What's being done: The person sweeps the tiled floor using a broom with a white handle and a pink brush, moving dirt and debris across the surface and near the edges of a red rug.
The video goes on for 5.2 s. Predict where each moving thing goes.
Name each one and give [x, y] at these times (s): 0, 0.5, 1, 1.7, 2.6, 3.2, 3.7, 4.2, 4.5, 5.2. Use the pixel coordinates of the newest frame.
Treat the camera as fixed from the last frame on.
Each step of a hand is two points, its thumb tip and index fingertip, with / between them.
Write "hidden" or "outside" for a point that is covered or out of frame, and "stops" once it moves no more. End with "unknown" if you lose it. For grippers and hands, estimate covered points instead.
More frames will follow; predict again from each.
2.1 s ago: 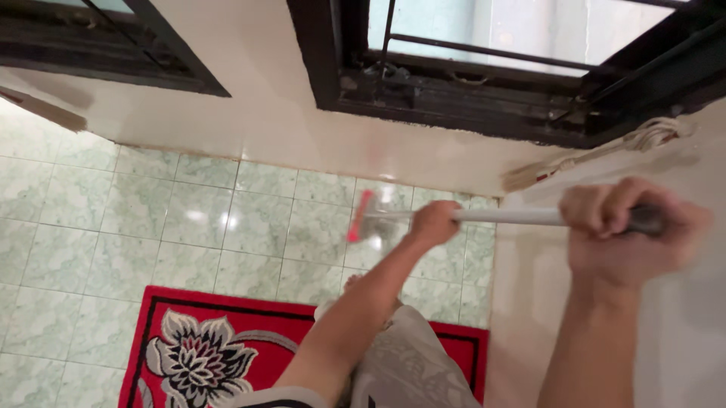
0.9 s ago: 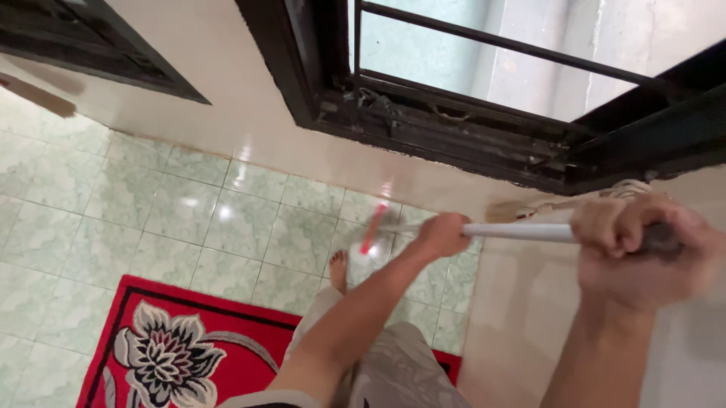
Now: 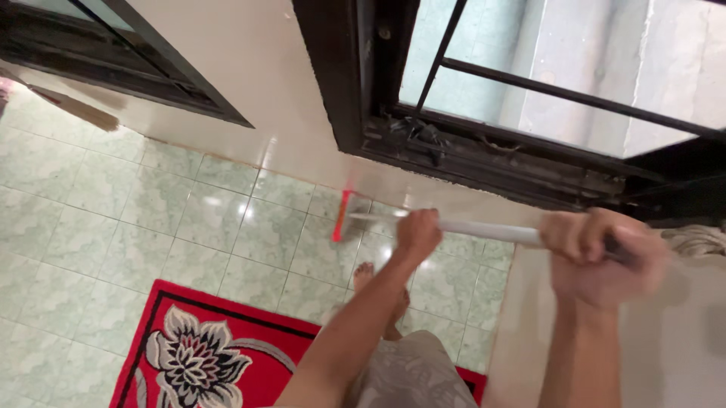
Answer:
white-handled broom with pink brush: [450, 226] [495, 231] [396, 218] [410, 346] outside outside outside outside outside outside
left hand: [434, 226]/[436, 224] [494, 241]/[490, 237] [395, 219]/[390, 217] [417, 308]/[408, 306] outside outside/[205, 407] outside [183, 403]/[189, 394] outside [175, 399]/[178, 392]
right hand: [631, 229]/[598, 264] [587, 208]/[576, 243] [481, 213]/[473, 238] outside outside outside outside outside outside outside

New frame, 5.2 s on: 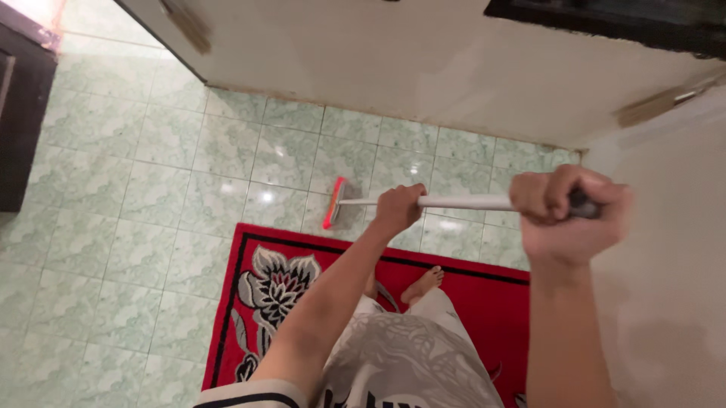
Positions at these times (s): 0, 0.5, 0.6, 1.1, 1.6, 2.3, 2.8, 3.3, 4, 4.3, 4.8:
white-handled broom with pink brush: [432, 202] [568, 174] [548, 165] [493, 131] [598, 127] [555, 96] [561, 45] [487, 4] outside outside outside
left hand: [418, 205]/[420, 199] [547, 192]/[541, 193] [523, 186]/[520, 184] [458, 154]/[456, 151] [560, 156]/[562, 146] [513, 123]/[518, 111] [529, 95]/[529, 93] [456, 56]/[456, 51] [514, 42]/[507, 43] [457, 35]/[454, 38] [539, 19]/[532, 22]
right hand: [599, 177]/[570, 217] outside/[720, 148] [663, 97]/[654, 141] [681, 78]/[655, 112] outside outside outside outside outside outside outside

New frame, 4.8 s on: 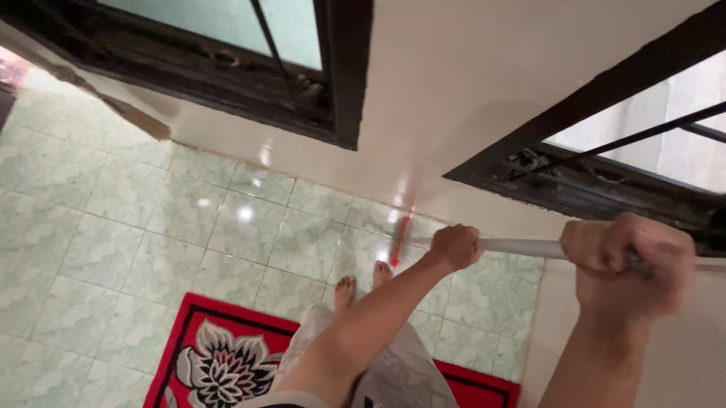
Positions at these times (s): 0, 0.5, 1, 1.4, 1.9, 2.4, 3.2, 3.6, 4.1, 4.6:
white-handled broom with pink brush: [489, 245] [408, 204] [352, 222] [307, 222] [286, 166] [256, 151] [244, 175] [236, 175] [275, 249] [233, 241]
left hand: [477, 251]/[471, 247] [397, 209]/[395, 206] [365, 212]/[359, 204] [341, 209]/[338, 204] [308, 170]/[299, 160] [274, 150]/[269, 143] [267, 172]/[262, 164] [257, 169]/[254, 162] [296, 233]/[297, 224] [251, 213]/[250, 213]
right hand: [650, 239]/[624, 275] [508, 184]/[503, 211] [405, 197]/[411, 223] [215, 164]/[278, 206] [212, 104]/[268, 125] [188, 28]/[257, 77] [170, 127]/[228, 150] [122, 106]/[201, 133] [149, 241]/[198, 219] [198, 269]/[214, 268]

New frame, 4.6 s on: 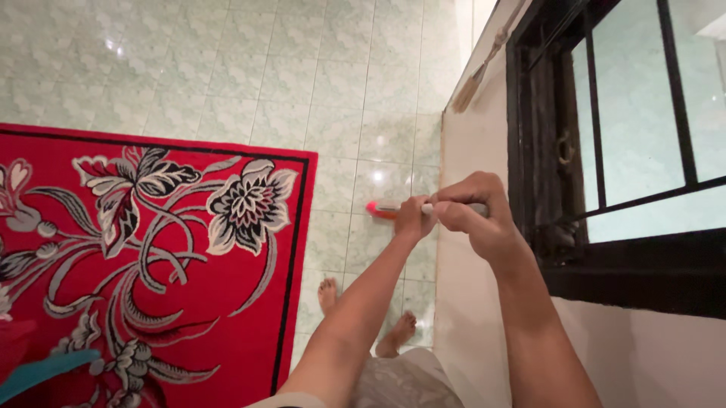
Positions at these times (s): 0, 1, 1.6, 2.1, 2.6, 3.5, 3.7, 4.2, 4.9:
white-handled broom with pink brush: [428, 209] [409, 209] [397, 260] [372, 215] [316, 224] [253, 194] [252, 194] [251, 139] [309, 117]
left hand: [435, 208]/[434, 207] [415, 208]/[414, 204] [399, 264]/[396, 264] [388, 214]/[385, 205] [346, 225]/[342, 218] [297, 210]/[297, 213] [294, 209]/[294, 201] [302, 156]/[302, 150] [338, 143]/[340, 137]
right hand: [444, 207]/[441, 217] [445, 176]/[447, 229] [444, 162]/[447, 216] [366, 180]/[382, 228] [321, 105]/[331, 178] [227, 49]/[246, 113] [210, 70]/[231, 123] [197, 25]/[217, 87] [283, 7]/[292, 60]

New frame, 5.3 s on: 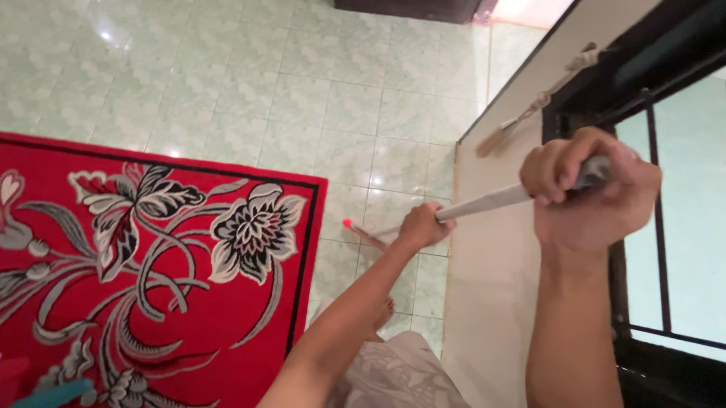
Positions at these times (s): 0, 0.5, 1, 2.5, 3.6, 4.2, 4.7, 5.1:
white-handled broom with pink brush: [448, 213] [541, 188] [539, 137] [578, 94] [569, 107] [576, 105] [510, 104] [521, 78]
left hand: [452, 219]/[447, 220] [528, 213]/[522, 222] [512, 169]/[515, 159] [543, 130]/[543, 120] [533, 141]/[533, 131] [538, 146]/[536, 142] [491, 138]/[489, 129] [497, 115]/[494, 111]
right hand: [627, 150]/[573, 191] [681, 79]/[674, 133] [645, 48]/[636, 91] outside/[719, 37] [698, 11]/[682, 55] outside/[721, 7] [587, 22]/[595, 51] outside

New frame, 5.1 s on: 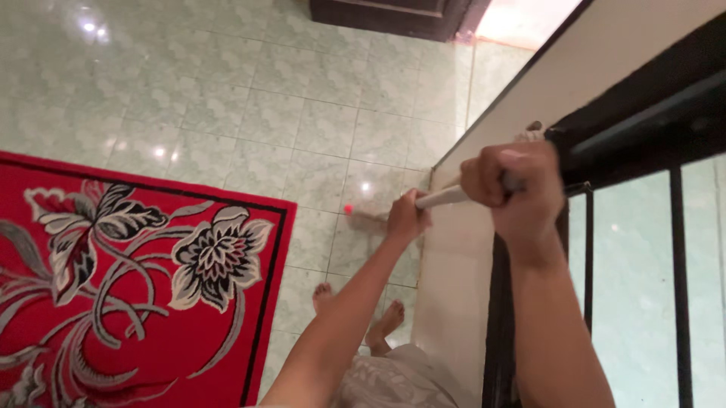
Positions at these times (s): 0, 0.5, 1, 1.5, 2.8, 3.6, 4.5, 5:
white-handled broom with pink brush: [429, 201] [421, 233] [417, 199] [338, 248] [258, 221] [230, 221] [287, 42] [287, 36]
left hand: [428, 205]/[426, 199] [420, 242]/[419, 236] [421, 200]/[415, 193] [354, 248]/[352, 242] [301, 216]/[301, 205] [277, 223]/[277, 216] [327, 96]/[327, 105] [316, 117]/[321, 120]
right hand: [512, 153]/[511, 198] [473, 174]/[479, 210] [497, 166]/[493, 210] [353, 173]/[364, 206] [197, 187]/[225, 222] [175, 132]/[195, 173] outside outside

